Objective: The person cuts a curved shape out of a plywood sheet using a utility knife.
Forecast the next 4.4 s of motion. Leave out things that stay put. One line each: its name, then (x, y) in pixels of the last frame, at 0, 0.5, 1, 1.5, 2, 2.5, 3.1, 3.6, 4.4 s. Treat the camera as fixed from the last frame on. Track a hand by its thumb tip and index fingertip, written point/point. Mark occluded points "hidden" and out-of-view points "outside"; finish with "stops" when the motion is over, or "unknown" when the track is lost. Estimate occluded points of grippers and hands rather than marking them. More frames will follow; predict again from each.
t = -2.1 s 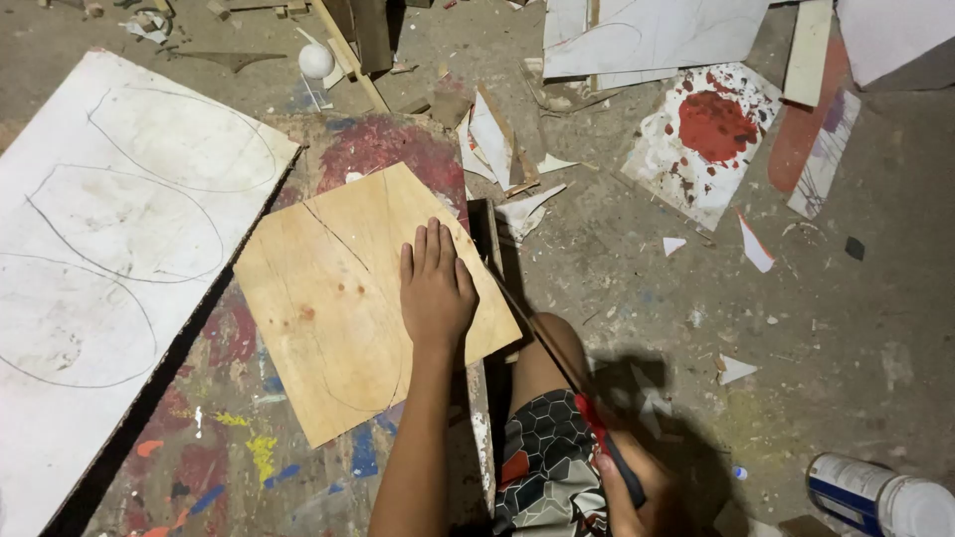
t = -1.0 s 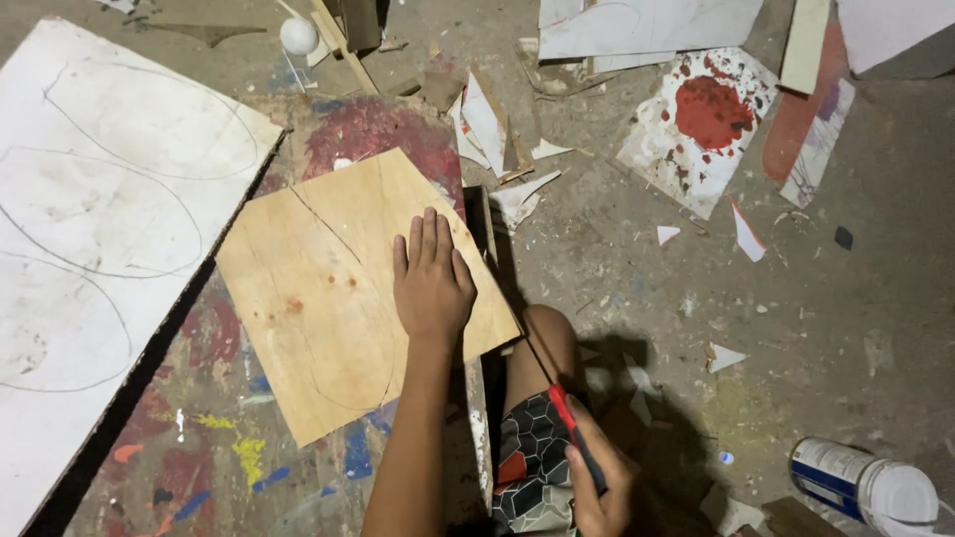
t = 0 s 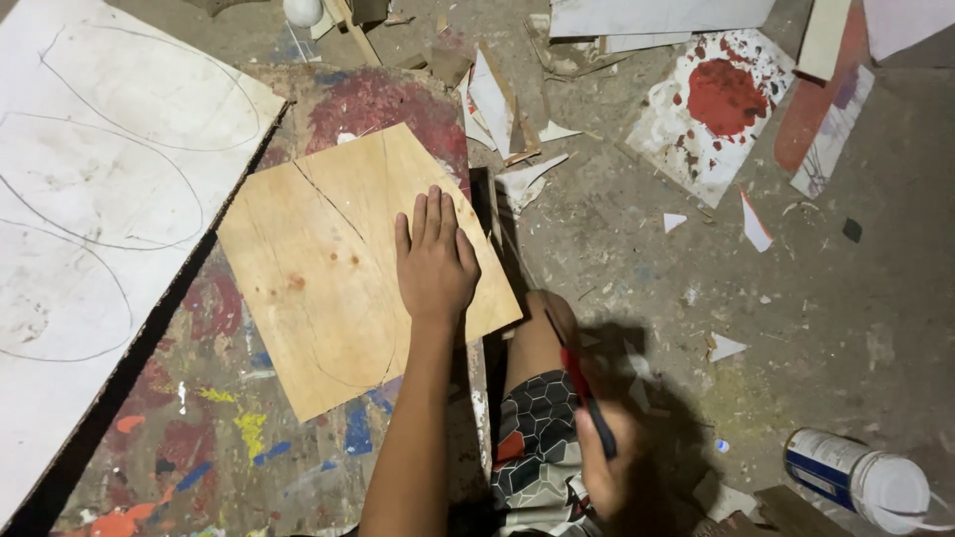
hand saw with red and black handle: (571, 367) (580, 403) (581, 409) (559, 376) (520, 304) (519, 303) (540, 227) (575, 391) (580, 395)
right hand: (583, 416)/(578, 422) (595, 463)/(591, 415) (600, 466)/(590, 415) (573, 426)/(571, 380) (521, 333)/(516, 288) (526, 323)/(527, 278) (544, 283)/(548, 225) (598, 452)/(585, 395) (604, 458)/(592, 410)

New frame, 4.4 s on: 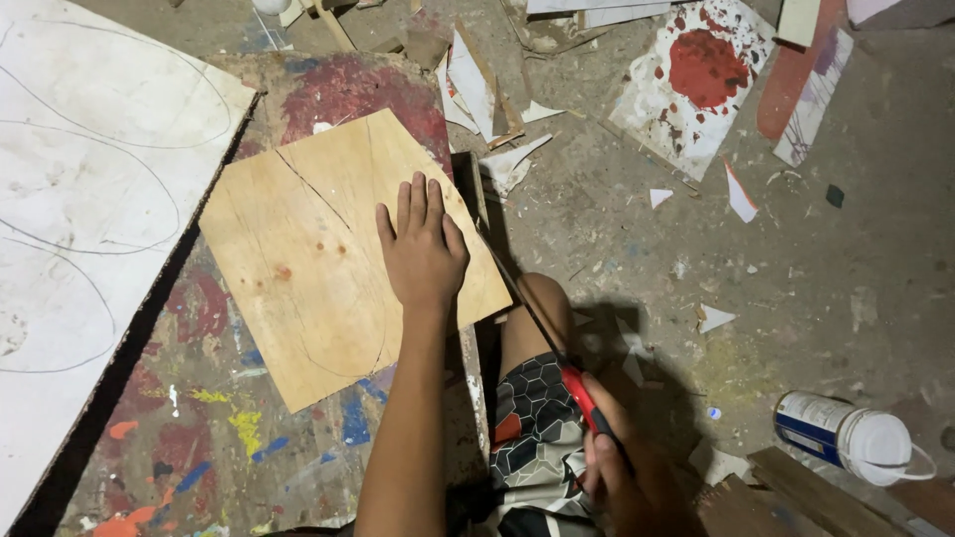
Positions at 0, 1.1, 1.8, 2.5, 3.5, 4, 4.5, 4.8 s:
hand saw with red and black handle: (569, 374) (581, 210) (580, 363) (577, 383) (509, 279) (495, 266) stops
left hand: (446, 217)/(436, 180) (445, 215)/(436, 178) (441, 218)/(428, 179) (443, 218)/(430, 179) (448, 213)/(435, 177) (450, 216)/(438, 179) (467, 228)/(442, 182) (463, 219)/(444, 182)
right hand: (595, 434)/(581, 389) (586, 260)/(600, 217) (616, 426)/(598, 374) (615, 451)/(597, 401) (523, 308)/(512, 306) (496, 281)/(489, 244) stops

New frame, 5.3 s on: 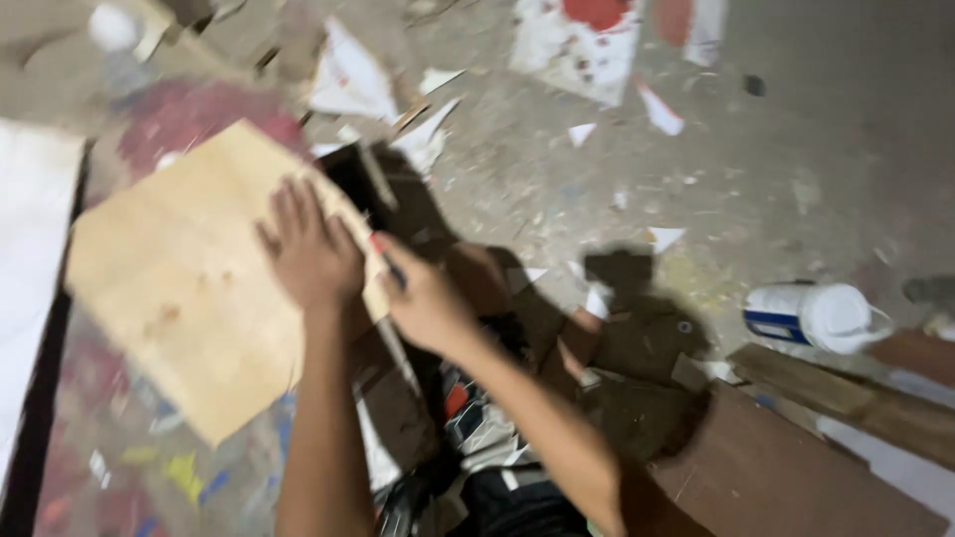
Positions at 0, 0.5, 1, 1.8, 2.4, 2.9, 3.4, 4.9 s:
hand saw with red and black handle: (384, 252) (414, 201) (466, 348) (437, 368) (378, 240) (460, 323) (474, 360) (482, 367)
right hand: (387, 277)/(375, 239) (431, 239)/(414, 196) (499, 392)/(478, 349) (466, 412)/(449, 359) (379, 257)/(370, 232) (483, 363)/(466, 323) (499, 398)/(469, 357) (510, 410)/(487, 364)

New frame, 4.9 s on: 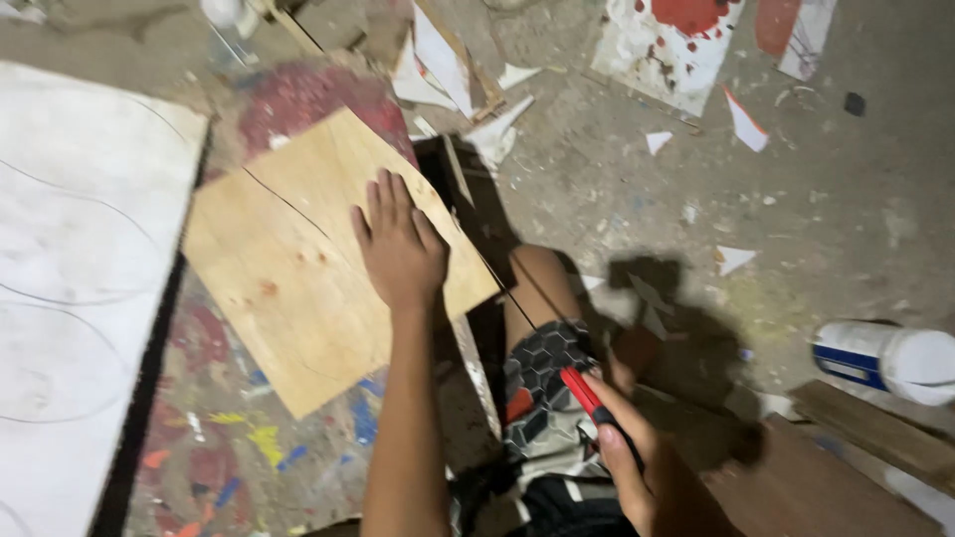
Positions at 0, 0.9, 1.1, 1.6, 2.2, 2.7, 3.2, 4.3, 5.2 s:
hand saw with red and black handle: (570, 377) (559, 347) (538, 324) (470, 243) stops
right hand: (611, 428)/(583, 376) (591, 386)/(566, 367) (550, 342)/(533, 330) (481, 256)/(474, 236) (476, 284)/(478, 255) (466, 289)/(473, 248) (362, 284)/(354, 269) (371, 262)/(355, 248) (448, 278)/(440, 251)

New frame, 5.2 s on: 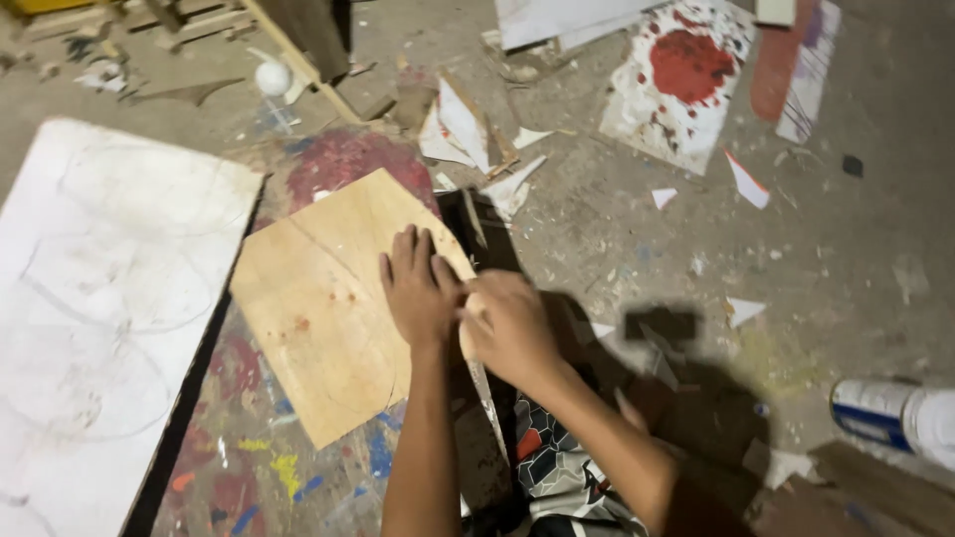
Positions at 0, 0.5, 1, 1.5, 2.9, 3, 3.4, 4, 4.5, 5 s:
hand saw with red and black handle: (486, 293) (488, 295) (486, 296) (489, 298) (624, 406) (612, 416) (593, 424) (604, 416) (587, 417) (558, 396)
left hand: (441, 258)/(429, 231) (390, 371)/(405, 385) outside/(339, 524) (444, 317)/(420, 276) (445, 314)/(423, 277) (440, 311)/(416, 273) stops
right hand: (463, 318)/(456, 293) (485, 338)/(497, 300) (539, 338)/(548, 303) (482, 334)/(493, 297) (640, 457)/(636, 423) (638, 472)/(630, 416) (616, 484)/(607, 417) (633, 471)/(615, 416) (617, 470)/(593, 412) (575, 442)/(558, 391)

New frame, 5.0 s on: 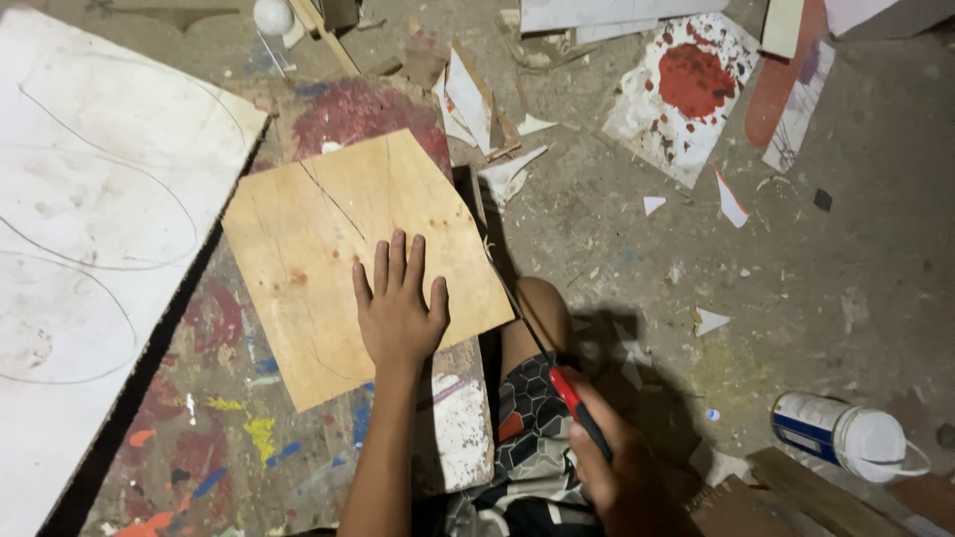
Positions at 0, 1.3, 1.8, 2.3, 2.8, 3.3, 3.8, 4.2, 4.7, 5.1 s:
hand saw with red and black handle: (560, 380) (575, 399) (576, 404) (582, 400) (555, 382) (543, 373) (509, 274) (540, 320) (572, 388) (578, 397)
light plywood sheet: (367, 267) (363, 271) (363, 269) (362, 268) (354, 265) (355, 263) (358, 248) (358, 266) stops
right hand: (579, 427)/(559, 376) (602, 448)/(585, 395) (603, 453)/(588, 399) (607, 443)/(587, 393) (575, 424)/(560, 374) (559, 399)/(550, 356) (506, 297)/(502, 267) (547, 378)/(550, 321) (593, 431)/(593, 469) (600, 440)/(585, 388)

